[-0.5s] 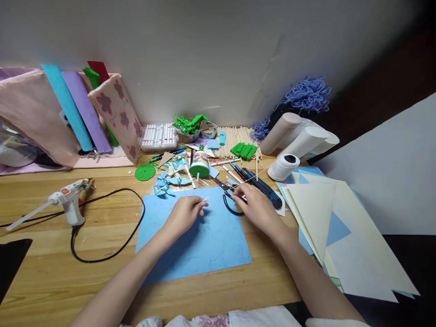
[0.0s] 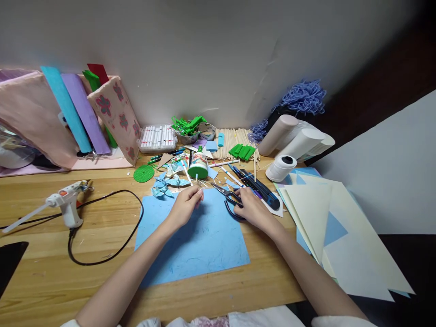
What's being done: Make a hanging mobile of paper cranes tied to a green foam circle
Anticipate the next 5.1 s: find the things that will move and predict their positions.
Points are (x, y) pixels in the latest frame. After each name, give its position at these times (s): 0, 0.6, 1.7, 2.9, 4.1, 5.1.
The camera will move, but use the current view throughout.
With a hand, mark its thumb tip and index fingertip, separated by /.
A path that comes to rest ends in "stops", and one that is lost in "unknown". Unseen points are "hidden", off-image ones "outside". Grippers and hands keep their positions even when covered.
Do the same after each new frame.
white string bundle: (200, 191) (204, 187) (196, 198) (196, 198) (183, 227) (174, 235)
large black scissors: (230, 197) (236, 225) (218, 210) (219, 209) (262, 185) (195, 231)
left hand: (203, 191)/(202, 202) (207, 184)/(205, 193) (201, 190)/(195, 196) (201, 190)/(195, 195) (189, 196)/(188, 204) (162, 206)/(159, 217)
right hand: (237, 205)/(236, 196) (249, 207)/(226, 231) (229, 199)/(212, 218) (231, 201)/(212, 218) (264, 174)/(251, 189) (179, 241)/(189, 231)

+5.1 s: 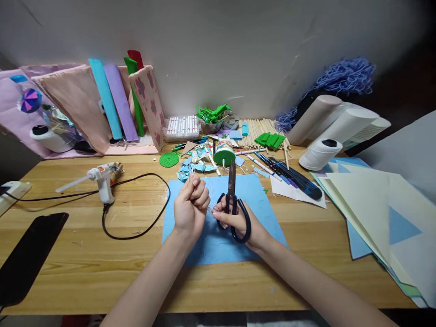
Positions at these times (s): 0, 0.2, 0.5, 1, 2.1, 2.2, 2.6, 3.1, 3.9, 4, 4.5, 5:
white string bundle: (208, 209) (210, 209) (218, 192) (235, 202) (233, 200) (232, 200) (232, 200) (209, 184) (208, 183) (208, 183) (210, 186) (216, 186)
large black scissors: (232, 204) (235, 204) (251, 191) (245, 198) (253, 190) (253, 190) (252, 189) (243, 221) (245, 221) (245, 221) (249, 222) (251, 217)
left hand: (196, 176)/(194, 186) (191, 178)/(190, 188) (196, 180)/(195, 188) (234, 209)/(241, 199) (233, 209)/(231, 218) (232, 208)/(232, 216) (231, 206)/(226, 219) (210, 191)/(212, 199) (207, 190)/(212, 194) (208, 191)/(212, 194) (206, 192)/(210, 189) (209, 193)/(214, 190)
right hand: (213, 215)/(221, 209) (215, 214)/(224, 207) (231, 198)/(240, 194) (234, 206)/(237, 202) (234, 200)/(243, 192) (235, 199)/(244, 192) (235, 197)/(242, 191) (258, 196)/(227, 240) (261, 195)/(234, 241) (260, 195)/(234, 241) (262, 190)/(239, 245) (264, 185)/(241, 234)

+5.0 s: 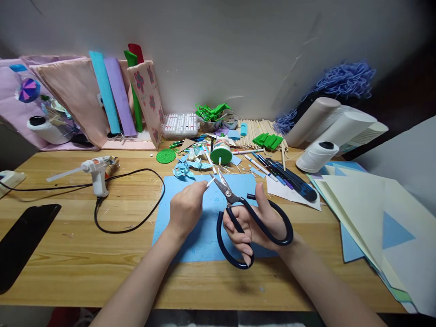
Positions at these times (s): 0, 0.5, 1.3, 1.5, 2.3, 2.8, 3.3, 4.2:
white string bundle: (210, 183) (217, 185) (201, 184) (194, 201) (179, 193) (180, 198) (180, 200) (182, 202)
large black scissors: (242, 213) (237, 214) (258, 191) (238, 202) (215, 240) (212, 242) (212, 242) (209, 238)
left hand: (202, 189)/(208, 187) (209, 196)/(218, 197) (202, 182)/(206, 192) (190, 175)/(192, 182) (160, 171)/(162, 181) (161, 170)/(165, 186) (161, 170)/(164, 189) (165, 171)/(167, 190)
right hand: (257, 183)/(231, 230) (267, 193)/(229, 226) (300, 175)/(247, 199) (260, 183)/(224, 211) (236, 214)/(202, 260) (231, 214)/(200, 264) (231, 215)/(200, 266) (225, 210)/(197, 256)

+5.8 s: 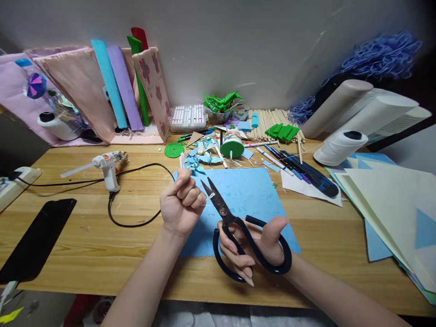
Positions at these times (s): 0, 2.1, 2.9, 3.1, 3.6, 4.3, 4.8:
white string bundle: (209, 195) (201, 164) (240, 169) (193, 169) (156, 161) (154, 155) (157, 157)
large black scissors: (237, 229) (285, 161) (306, 159) (316, 166) (311, 169) stops
green foam circle: (174, 150) (174, 150) (174, 150) (174, 150) (174, 150) (170, 152) (187, 189)
left hand: (184, 171)/(178, 188) (206, 148)/(202, 158) (251, 163)/(249, 178) (199, 163)/(201, 174) (146, 146)/(152, 147) (137, 133)/(154, 138) (113, 184)/(111, 184)
right hand: (282, 214)/(232, 250) (272, 162)/(272, 169) (308, 161)/(313, 162) (315, 163)/(320, 167) (238, 156)/(239, 159) (171, 158)/(167, 144) (191, 198)/(180, 178)

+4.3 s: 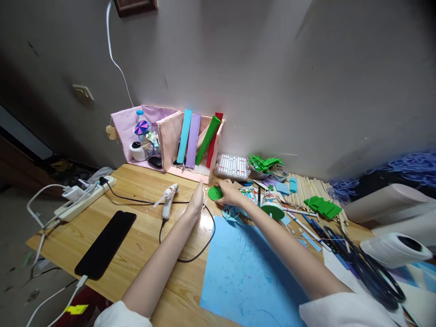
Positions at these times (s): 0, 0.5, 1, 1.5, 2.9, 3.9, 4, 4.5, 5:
green foam circle: (215, 193) (230, 238) (235, 239) stops
white hot glue gun: (169, 196) (169, 198) (172, 218) (273, 248) (264, 247) (262, 246) (262, 246) (264, 248) (197, 200)
light blue paper crane: hidden hidden hidden hidden (229, 215) (232, 219) (233, 219) (231, 218) (148, 195)
left hand: (205, 179)/(213, 184) (173, 212)/(168, 210) (181, 245)/(170, 242) (231, 312)/(242, 269) (221, 212)/(220, 213) (225, 216)/(223, 219) (225, 216)/(223, 219) (224, 213)/(221, 217) (138, 194)/(136, 196)
right hand: (217, 201)/(216, 187) (235, 250)/(229, 227) (231, 282)/(223, 257) (264, 256)/(248, 246) (256, 260)/(250, 261) (254, 260)/(253, 270) (254, 259)/(253, 269) (254, 261)/(249, 263) (184, 209)/(182, 208)

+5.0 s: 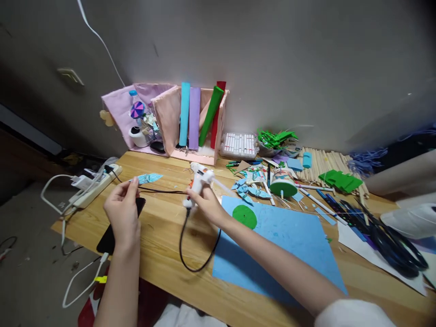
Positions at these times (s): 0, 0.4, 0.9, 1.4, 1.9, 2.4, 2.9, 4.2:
white string bundle: (211, 177) (211, 177) (211, 177) (211, 177) (211, 178) (221, 170) (220, 161) (218, 187)
white hot glue gun: (200, 181) (174, 176) stops
light blue paper crane: (149, 179) (174, 206) (210, 203) stops
left hand: (139, 179)/(137, 181) (158, 205)/(157, 206) (204, 198)/(203, 201) (198, 197)/(198, 199) (207, 182)/(208, 185) (225, 175)/(221, 168) (221, 166)/(222, 171) (201, 172)/(200, 178)
right hand: (188, 191)/(187, 190) (165, 188)/(173, 180) (215, 178)/(215, 180) (219, 188)/(217, 188) (224, 176)/(223, 178) (234, 158)/(234, 161) (234, 135)/(236, 138) (272, 192)/(268, 191)

